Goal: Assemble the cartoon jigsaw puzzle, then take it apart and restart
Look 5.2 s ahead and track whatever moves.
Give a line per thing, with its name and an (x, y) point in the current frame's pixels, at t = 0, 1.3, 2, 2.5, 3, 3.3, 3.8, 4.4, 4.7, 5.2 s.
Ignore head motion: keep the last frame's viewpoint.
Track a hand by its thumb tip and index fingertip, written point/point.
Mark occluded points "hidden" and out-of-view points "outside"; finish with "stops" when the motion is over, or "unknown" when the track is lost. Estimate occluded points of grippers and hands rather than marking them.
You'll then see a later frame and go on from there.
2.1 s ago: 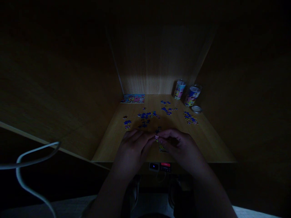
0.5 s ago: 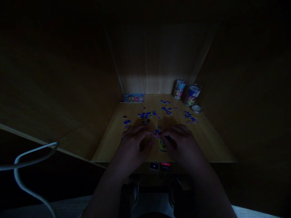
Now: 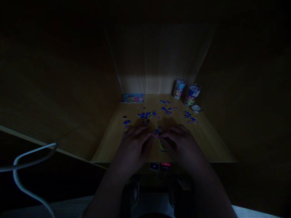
left hand: (150, 140)/(156, 135) (147, 138)/(151, 138) (150, 142)/(149, 143) (147, 140)/(148, 139) (148, 142)/(155, 138) (150, 142)/(152, 142) (154, 146)/(153, 144) (158, 148)/(156, 143) (158, 147)/(156, 143) (143, 140)/(155, 137)

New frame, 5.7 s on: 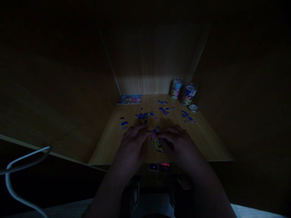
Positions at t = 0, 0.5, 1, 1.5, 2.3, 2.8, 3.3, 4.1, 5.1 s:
pink, yellow and blue puzzle piece: hidden hidden hidden hidden hidden hidden (170, 132) (170, 133) (152, 140)
left hand: (136, 149)/(154, 137) (146, 145)/(157, 144) (150, 144)/(157, 144) (152, 145)/(158, 138) (154, 145)/(158, 141) (150, 142)/(153, 139) (150, 142)/(153, 141) (150, 142)/(155, 141) (155, 146)/(156, 134)
right hand: (161, 140)/(155, 139) (178, 131)/(174, 127) (190, 133)/(185, 122) (186, 128)/(186, 127) (179, 130)/(179, 130) (176, 130)/(178, 127) (178, 131)/(177, 130) (175, 135)/(174, 137) (156, 144)/(156, 142)

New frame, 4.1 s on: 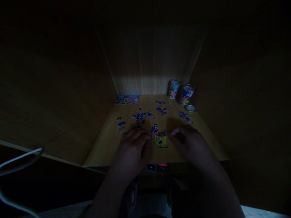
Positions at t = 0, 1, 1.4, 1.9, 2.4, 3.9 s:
pink, yellow and blue puzzle piece: (168, 133) (149, 141) (150, 140) (148, 137) (148, 140) (136, 137)
left hand: (148, 142)/(153, 141) (152, 147)/(154, 134) (152, 146)/(153, 136) (149, 143)/(148, 137) (150, 145)/(150, 142) (123, 132)/(123, 126)
right hand: (173, 136)/(172, 138) (154, 144)/(154, 142) (154, 144)/(154, 142) (161, 137)/(160, 136) (161, 138)/(159, 139) (160, 138)/(158, 140)

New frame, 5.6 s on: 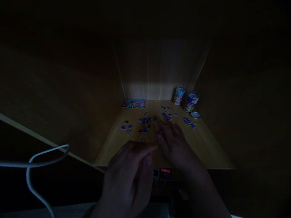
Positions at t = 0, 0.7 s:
left hand: (148, 153)/(158, 146) (140, 143)/(150, 135)
right hand: (158, 136)/(157, 123) (161, 138)/(156, 133)

